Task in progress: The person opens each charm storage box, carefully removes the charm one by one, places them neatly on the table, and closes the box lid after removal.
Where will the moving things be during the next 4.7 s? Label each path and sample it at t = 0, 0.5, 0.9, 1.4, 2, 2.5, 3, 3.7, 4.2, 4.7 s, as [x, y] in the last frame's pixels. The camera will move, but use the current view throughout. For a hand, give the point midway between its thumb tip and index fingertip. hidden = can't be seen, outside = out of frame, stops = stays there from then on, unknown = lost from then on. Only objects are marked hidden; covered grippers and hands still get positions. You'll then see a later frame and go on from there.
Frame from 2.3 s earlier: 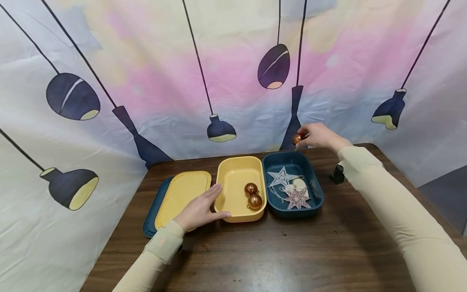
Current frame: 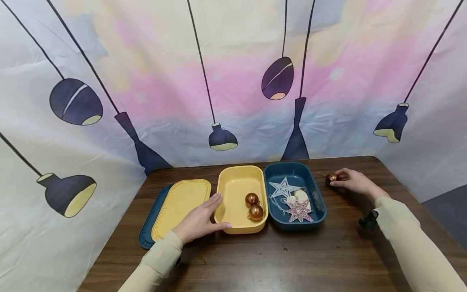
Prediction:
right hand: [328, 178] [330, 180] [330, 179] [331, 178] [329, 164] [299, 163] [267, 168] [245, 178] [243, 190] [237, 196]

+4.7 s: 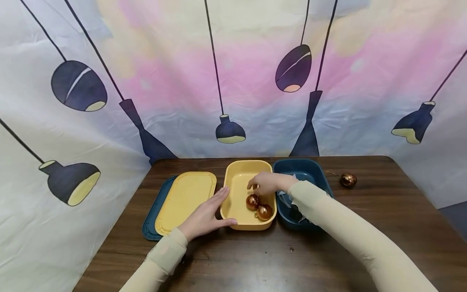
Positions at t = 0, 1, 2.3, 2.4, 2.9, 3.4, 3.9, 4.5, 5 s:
copper ball ornament: [253, 202] [251, 211] [256, 190] [257, 188] [276, 172] [303, 161] [321, 158] [345, 161] [360, 166]
right hand: [244, 193] [238, 214] [247, 194] [250, 191] [268, 175] [293, 163] [312, 160] [336, 162] [352, 166]

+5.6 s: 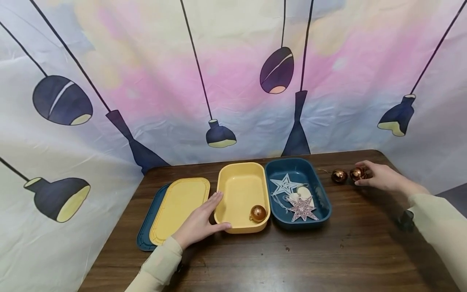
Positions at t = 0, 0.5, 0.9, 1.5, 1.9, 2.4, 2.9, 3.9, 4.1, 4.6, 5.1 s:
copper ball ornament: [357, 174] [358, 179] [361, 182] [360, 186] [361, 190] [362, 193] [354, 195] stops
right hand: [351, 173] [352, 179] [355, 183] [353, 186] [354, 187] [354, 188] [333, 164] [250, 202] [250, 210] [252, 218] [252, 217]

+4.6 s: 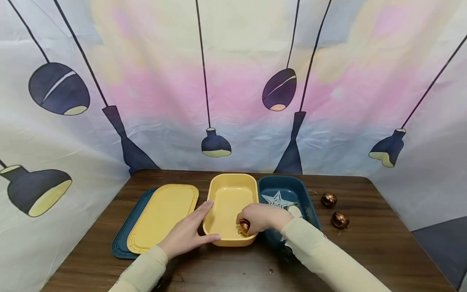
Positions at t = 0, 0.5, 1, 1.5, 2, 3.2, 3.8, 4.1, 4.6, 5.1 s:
copper ball ornament: [244, 226] [243, 225] [242, 214] [263, 191] [299, 188] [355, 190] [366, 199] [364, 202] [359, 204] [356, 201]
right hand: [238, 231] [238, 230] [231, 221] [250, 194] [285, 187] [343, 187] [356, 195] [354, 198] [350, 202] [344, 198]

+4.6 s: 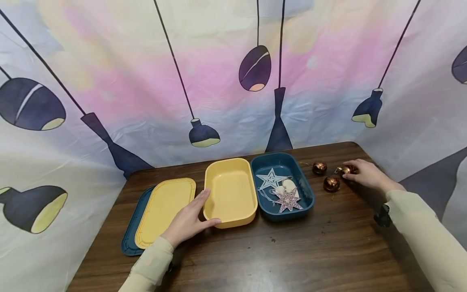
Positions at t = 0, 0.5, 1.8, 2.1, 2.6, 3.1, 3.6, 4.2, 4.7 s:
copper ball ornament: [346, 170] [342, 168] [333, 165] stops
right hand: [338, 170] [333, 168] [330, 161] [329, 156] [320, 148] [301, 148] [289, 155] [275, 163] [272, 170]

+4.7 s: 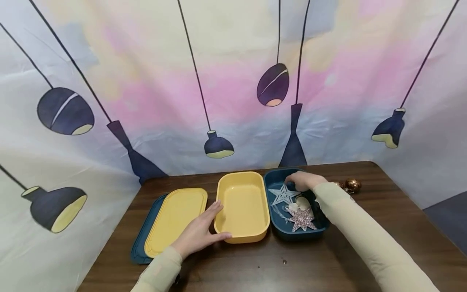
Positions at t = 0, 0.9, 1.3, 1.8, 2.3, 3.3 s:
white five-pointed star ornament: [283, 195] [287, 198] [288, 197] [292, 191] [295, 170] [368, 143]
right hand: [285, 184] [289, 192] [290, 189] [291, 183] [298, 161] [383, 134]

